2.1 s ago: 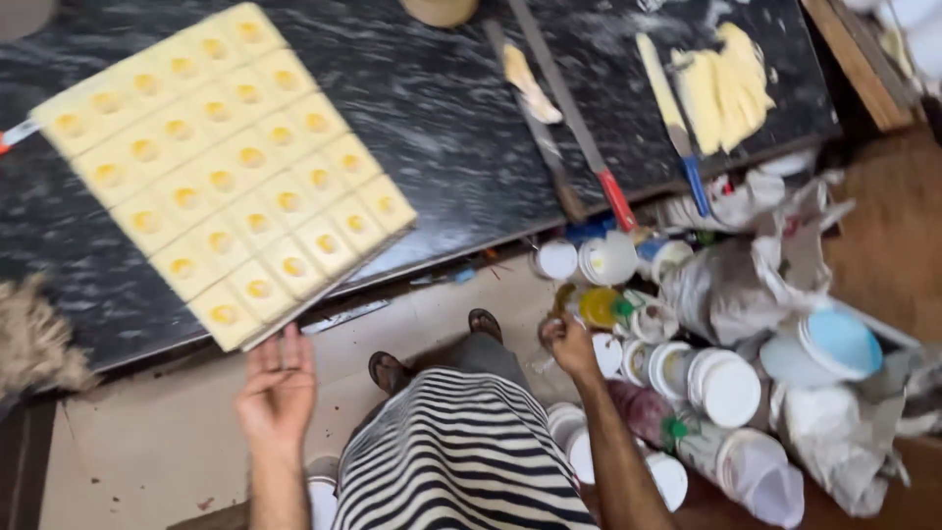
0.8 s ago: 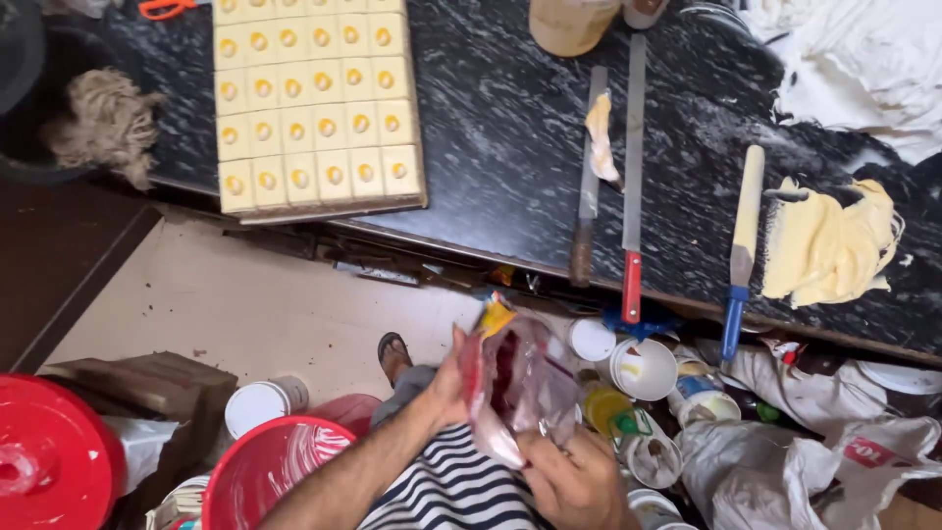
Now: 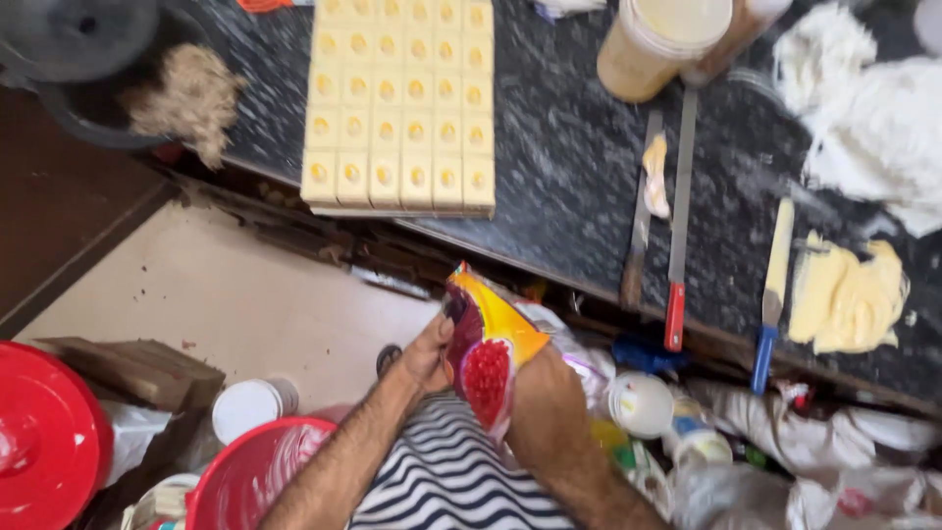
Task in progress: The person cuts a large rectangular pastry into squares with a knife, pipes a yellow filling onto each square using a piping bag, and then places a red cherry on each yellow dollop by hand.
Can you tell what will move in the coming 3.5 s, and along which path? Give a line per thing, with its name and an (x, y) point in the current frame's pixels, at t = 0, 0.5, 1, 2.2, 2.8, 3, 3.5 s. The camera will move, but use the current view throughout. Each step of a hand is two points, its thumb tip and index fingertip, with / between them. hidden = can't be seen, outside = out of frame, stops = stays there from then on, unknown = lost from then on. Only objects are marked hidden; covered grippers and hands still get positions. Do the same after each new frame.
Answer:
purple and yellow bag of cherries: (489, 347) (472, 338) (461, 330) (452, 348) (394, 354) (366, 357) (358, 343)
left hand: (442, 325)/(485, 301) (432, 314)/(454, 322) (425, 299)/(448, 310) (416, 323)/(436, 330) (358, 335)/(378, 337) (331, 346)/(355, 340) (321, 316)/(343, 318)

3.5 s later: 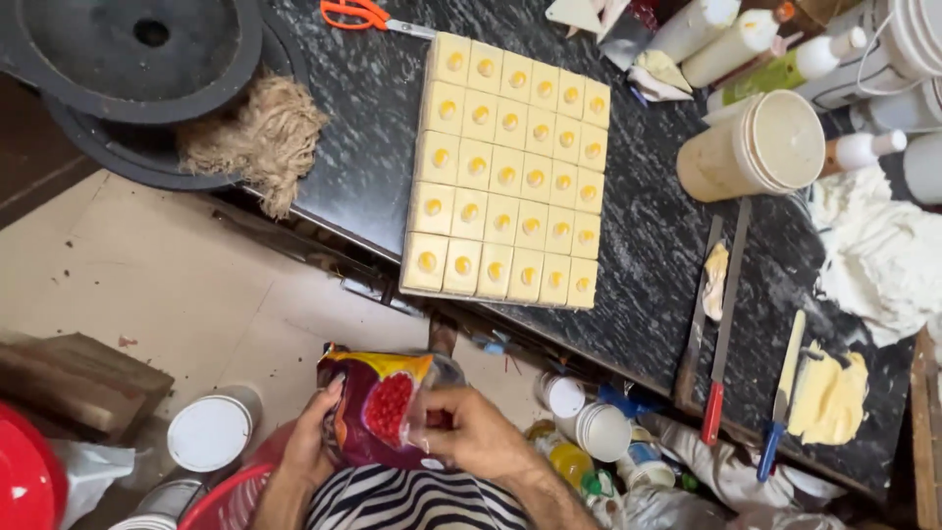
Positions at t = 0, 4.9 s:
right hand: (420, 426)/(420, 423) (636, 177)/(634, 162)

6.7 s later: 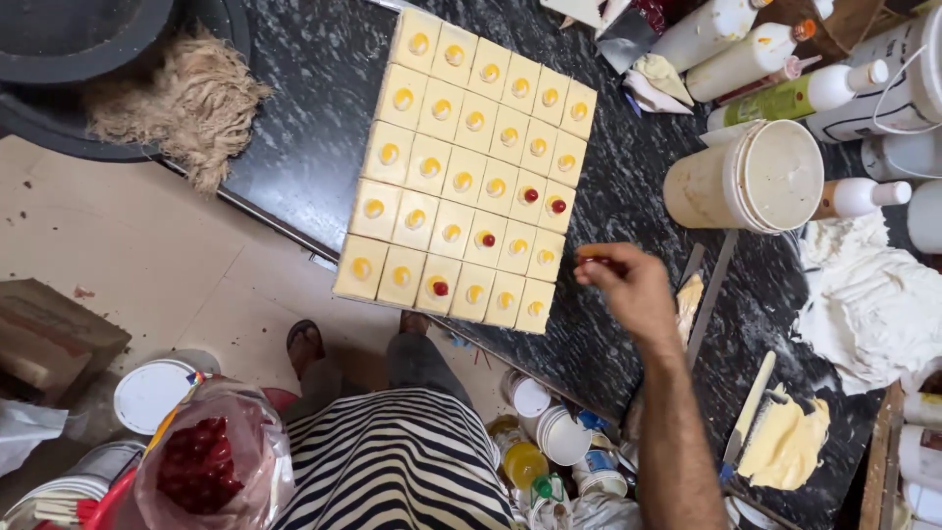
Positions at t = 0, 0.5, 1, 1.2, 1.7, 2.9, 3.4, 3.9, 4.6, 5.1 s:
purple and yellow bag of cherries: hidden hidden hidden hidden (272, 404) (292, 382) (280, 383) (285, 384) (300, 402) (286, 418)
red cherry: (583, 261) (549, 257) (541, 242) stops
red cherry: hidden (583, 255) (556, 216) (510, 191) (495, 162) stops
right hand: (590, 264)/(585, 252) (562, 258)/(569, 241) (556, 221)/(561, 207) (506, 198)/(516, 183) (482, 208)/(483, 183) (305, 427)/(299, 414) (254, 457)/(246, 432) (253, 427)/(255, 420) (191, 514)/(171, 482) outside/(118, 497)

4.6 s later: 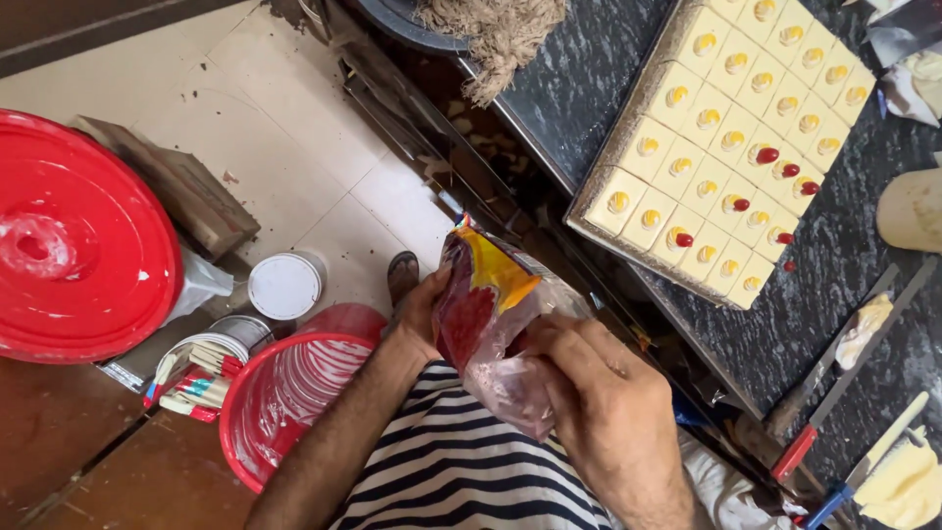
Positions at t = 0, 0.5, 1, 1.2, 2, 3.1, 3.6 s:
left hand: (448, 267)/(483, 261) (440, 268)/(483, 262) (447, 280)/(482, 275) (437, 273)/(477, 270) (451, 269)/(479, 271) (461, 262)/(496, 269) (471, 268)/(498, 263)
right hand: (535, 372)/(532, 340) (534, 381)/(512, 337) (504, 367)/(491, 357) (530, 366)/(531, 365) (481, 384)/(482, 352) (560, 349)/(567, 346) (540, 351)/(535, 347)

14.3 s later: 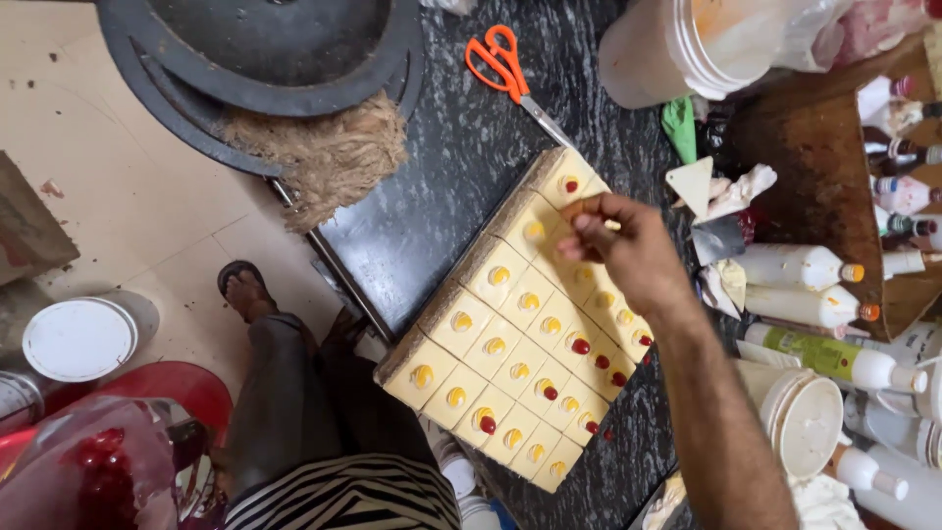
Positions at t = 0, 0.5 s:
right hand: (582, 222)/(564, 217) (568, 259)/(561, 241)

